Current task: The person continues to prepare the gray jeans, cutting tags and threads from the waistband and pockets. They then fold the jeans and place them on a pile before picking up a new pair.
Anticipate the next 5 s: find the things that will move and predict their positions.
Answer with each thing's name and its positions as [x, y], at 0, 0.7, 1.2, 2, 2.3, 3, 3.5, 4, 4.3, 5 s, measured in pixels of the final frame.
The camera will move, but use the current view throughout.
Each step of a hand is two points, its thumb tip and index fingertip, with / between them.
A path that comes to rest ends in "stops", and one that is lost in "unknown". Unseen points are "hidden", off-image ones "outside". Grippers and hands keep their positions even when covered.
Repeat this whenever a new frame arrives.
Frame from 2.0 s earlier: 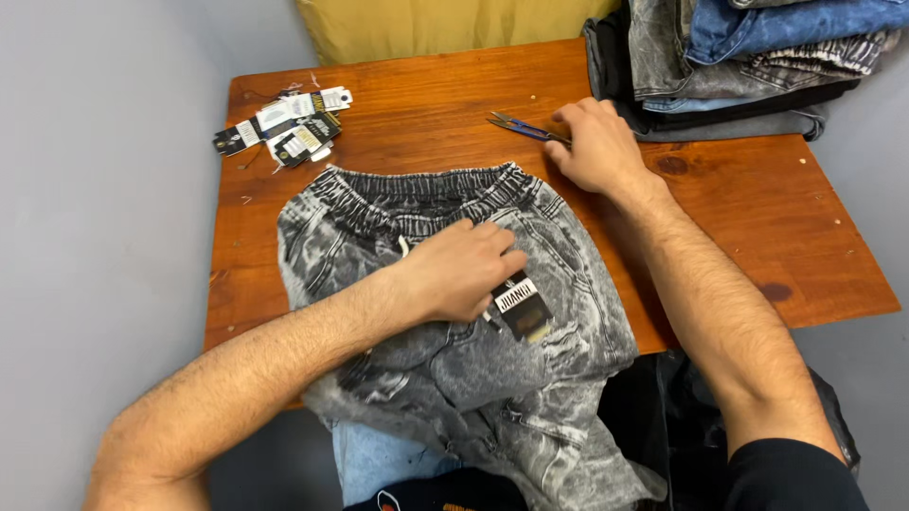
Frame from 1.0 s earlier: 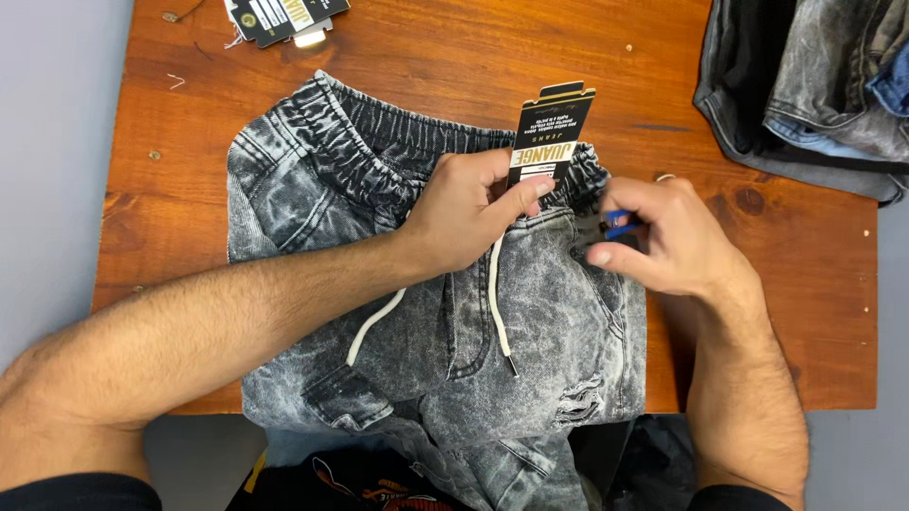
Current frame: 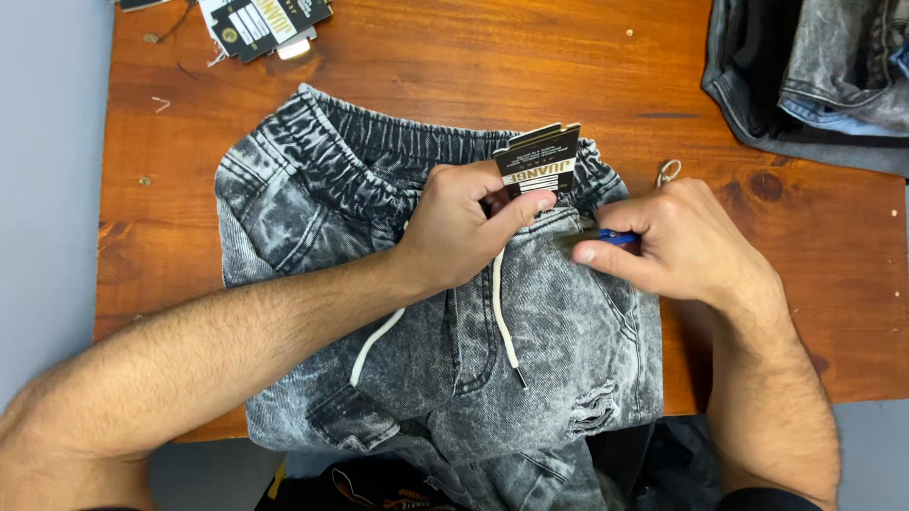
gray acid-wash jeans: [460, 335] [460, 335] [460, 335] [445, 321] [452, 328] [450, 361] [457, 364] [466, 357] [463, 351] [465, 359]
blue thread snips: [608, 237] [599, 247] [643, 174] [624, 169] [642, 184] [640, 250] [615, 239] [609, 230] [639, 240] [693, 208]
black and white brand tags: [540, 165] [548, 160] [527, 90] [356, 42] [316, 119] stops
left hand: [549, 202]/[521, 226] [552, 207]/[505, 234] [539, 170]/[473, 183] [314, 49]/[282, 8] [550, 247]/[516, 205] [533, 302]/[514, 290] [528, 290]/[538, 275] [538, 297]/[552, 266] [551, 281]/[555, 268] [546, 280]/[550, 271]
right hand: [578, 261]/[648, 261] [570, 268]/[644, 268] [650, 189]/[648, 215] [590, 180]/[624, 200] [589, 166]/[660, 221] [550, 273]/[637, 269] [542, 252]/[603, 250] [528, 237]/[600, 260] [570, 234]/[631, 265] [601, 199]/[670, 249]

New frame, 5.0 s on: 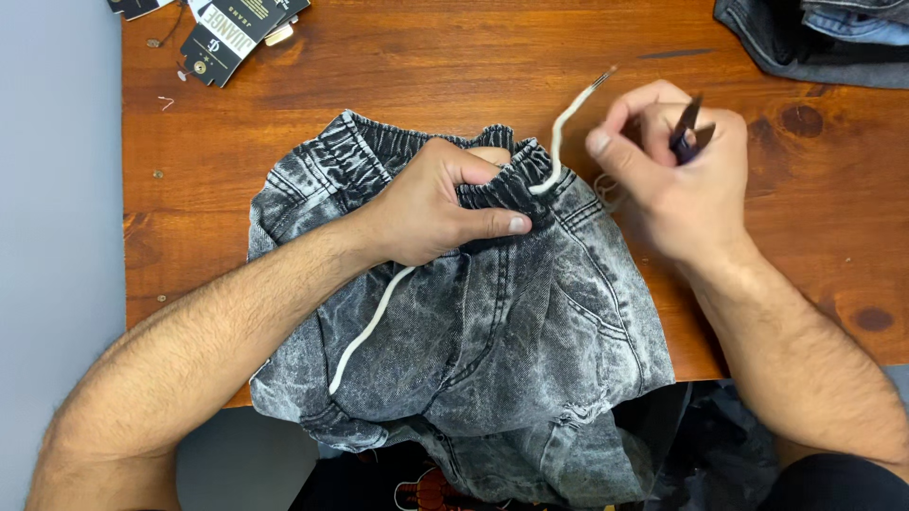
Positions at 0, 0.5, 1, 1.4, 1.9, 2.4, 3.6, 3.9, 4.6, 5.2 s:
gray acid-wash jeans: [472, 326] [472, 329] [471, 334] [465, 333] [461, 336] [465, 335] [467, 340] [468, 340] [466, 344] [462, 345]
blue thread snips: [687, 139] [645, 206] [650, 184] [604, 198] [587, 205] [587, 201] [580, 216] [577, 216] [579, 219] [610, 196]
left hand: [532, 232]/[538, 223] [533, 235]/[537, 228] [531, 241]/[524, 240] [519, 235]/[532, 221] [518, 233]/[537, 217] [517, 235]/[529, 225] [527, 246]/[540, 229] [527, 248]/[541, 232] [529, 247]/[542, 231] [468, 228]/[502, 195]
right hand: [589, 144]/[665, 187] [549, 232]/[649, 236] [564, 213]/[639, 227] [587, 237]/[617, 213] [568, 230]/[609, 219] [572, 224]/[607, 219] [559, 240]/[583, 232] [555, 240]/[580, 232] [557, 243]/[583, 234] [533, 225]/[605, 227]

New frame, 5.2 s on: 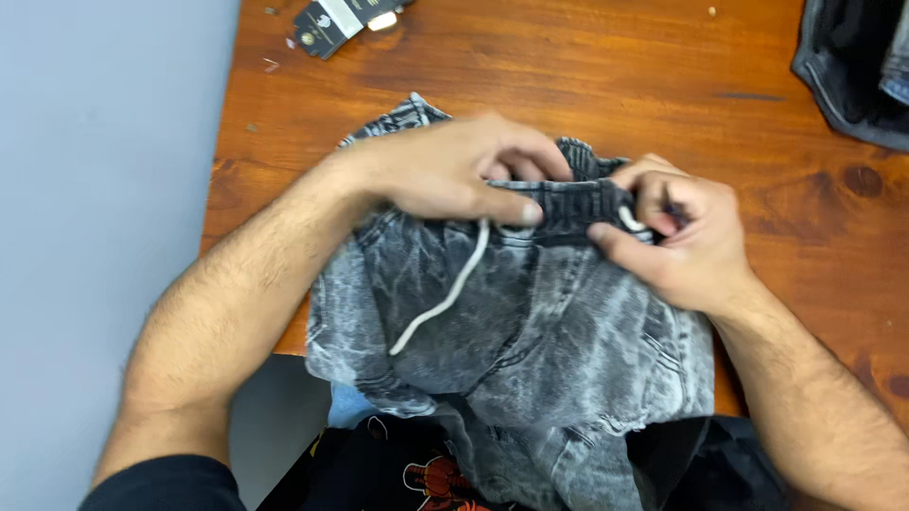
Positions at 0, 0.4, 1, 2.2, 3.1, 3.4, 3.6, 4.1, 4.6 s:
gray acid-wash jeans: [518, 326] [531, 320] [504, 335] [494, 319] [509, 322] stops
blue thread snips: [676, 216] [689, 197] [577, 366] [653, 229] [668, 192] [663, 199] [638, 215] [607, 225] [616, 227]
left hand: [539, 221]/[572, 198] [485, 259]/[547, 171] [534, 252]/[583, 145] [544, 238]/[566, 114] [543, 225]/[545, 121] [539, 224]/[544, 128] [539, 226]/[552, 128] [542, 229]/[567, 135] [544, 232]/[568, 138]
right hand: [593, 233]/[666, 243] [606, 219]/[683, 231] [544, 286]/[580, 311] [584, 212]/[627, 259] [575, 230]/[650, 244] [634, 221]/[663, 226] [613, 247]/[619, 220] [591, 241]/[615, 237] [596, 237]/[630, 242]

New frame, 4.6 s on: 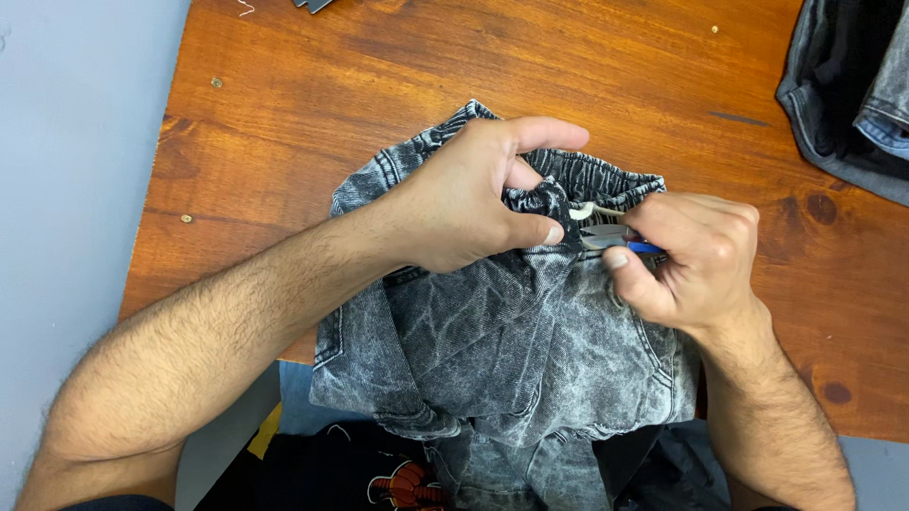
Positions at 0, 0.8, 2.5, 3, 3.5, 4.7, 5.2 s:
gray acid-wash jeans: [511, 341] [510, 344] [533, 331] [556, 325] [564, 308] [562, 279] [554, 298]
blue thread snips: [629, 241] [619, 244] hidden hidden hidden [766, 142] [708, 240]
left hand: [559, 242]/[588, 144] [556, 245]/[592, 151] outside/[383, 105] [429, 119]/[356, 109] [432, 150]/[391, 112] [388, 122]/[378, 113] [393, 177]/[349, 216]

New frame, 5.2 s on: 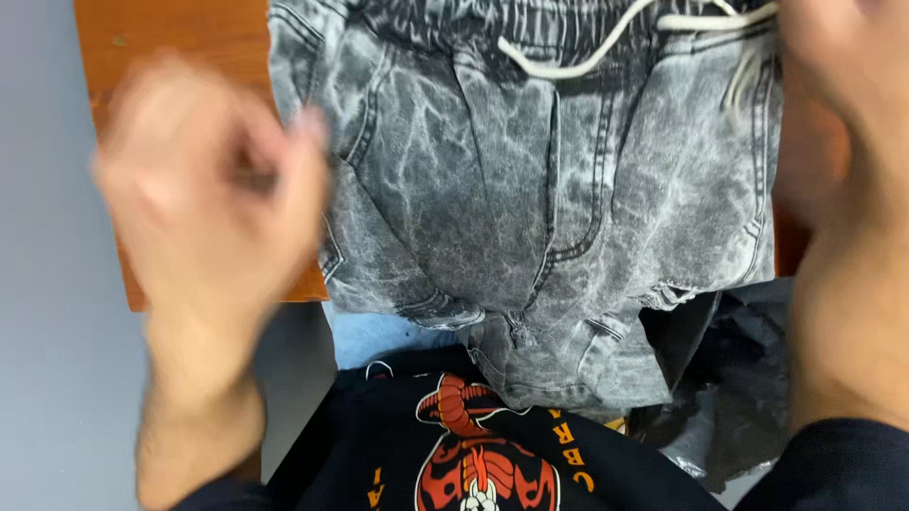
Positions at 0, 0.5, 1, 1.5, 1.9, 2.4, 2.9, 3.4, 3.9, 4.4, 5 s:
gray acid-wash jeans: [547, 213] [547, 213] [553, 232] [547, 220] [547, 220] [553, 229] [552, 232] [542, 227] stops
blue thread snips: [771, 82] [692, 228] [687, 261] [685, 271] [641, 312] [585, 305] [575, 299] [629, 304] [584, 317] [566, 305] [716, 327]
left hand: [308, 105]/[264, 172] [539, 257]/[514, 253] [509, 248]/[509, 248] [531, 273]/[520, 270] [521, 260]/[522, 252] [519, 263]/[515, 284] [522, 267]/[510, 291] [507, 280]/[557, 266] [512, 267]/[518, 275] [518, 272]/[520, 279] [80, 408]/[83, 392]
right hand: outside/[808, 14] [637, 196]/[694, 258] [627, 218]/[680, 286] [625, 253]/[669, 271] [611, 329]/[622, 292] [561, 303]/[599, 291] [553, 302]/[583, 300] [600, 307]/[642, 296] [558, 324]/[593, 311] [540, 304]/[579, 303] [646, 289]/[716, 341]

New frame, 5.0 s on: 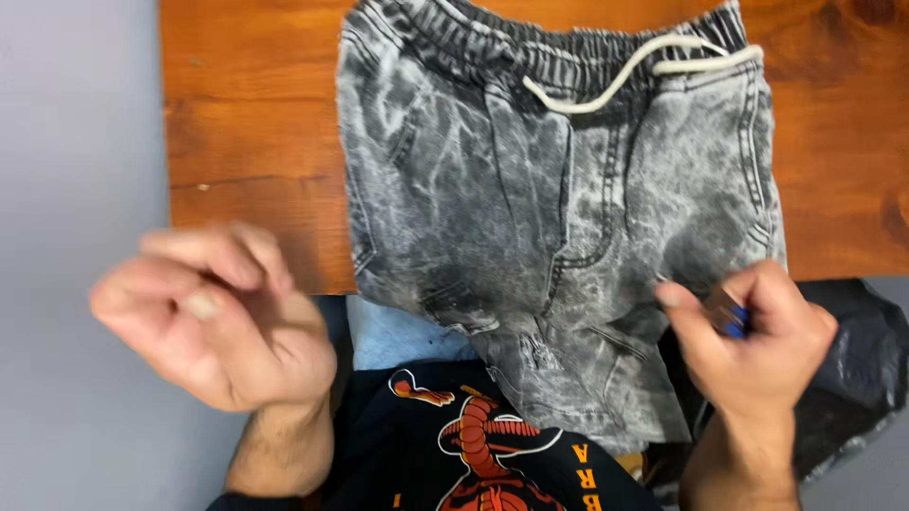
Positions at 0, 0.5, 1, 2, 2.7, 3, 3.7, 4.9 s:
gray acid-wash jeans: [568, 220] [572, 228] [572, 228] [570, 229] [580, 227] [586, 233] [592, 229] [599, 229]
blue thread snips: [733, 315] [545, 394] [553, 378] [523, 395] [573, 322] [505, 334] [488, 334] [488, 334]
left hand: [211, 291]/[202, 293] [423, 342]/[386, 371] [437, 341]/[451, 341] [387, 311]/[414, 298] [392, 310]/[415, 293] [391, 307]/[412, 286] [400, 307]/[423, 279] [400, 307]/[423, 274]
right hand: [664, 287]/[735, 329] [491, 370]/[542, 396] [487, 349]/[542, 392] [438, 334]/[519, 381] [511, 319]/[563, 332] [483, 366]/[501, 313] [468, 352]/[478, 325] [479, 356]/[491, 328]

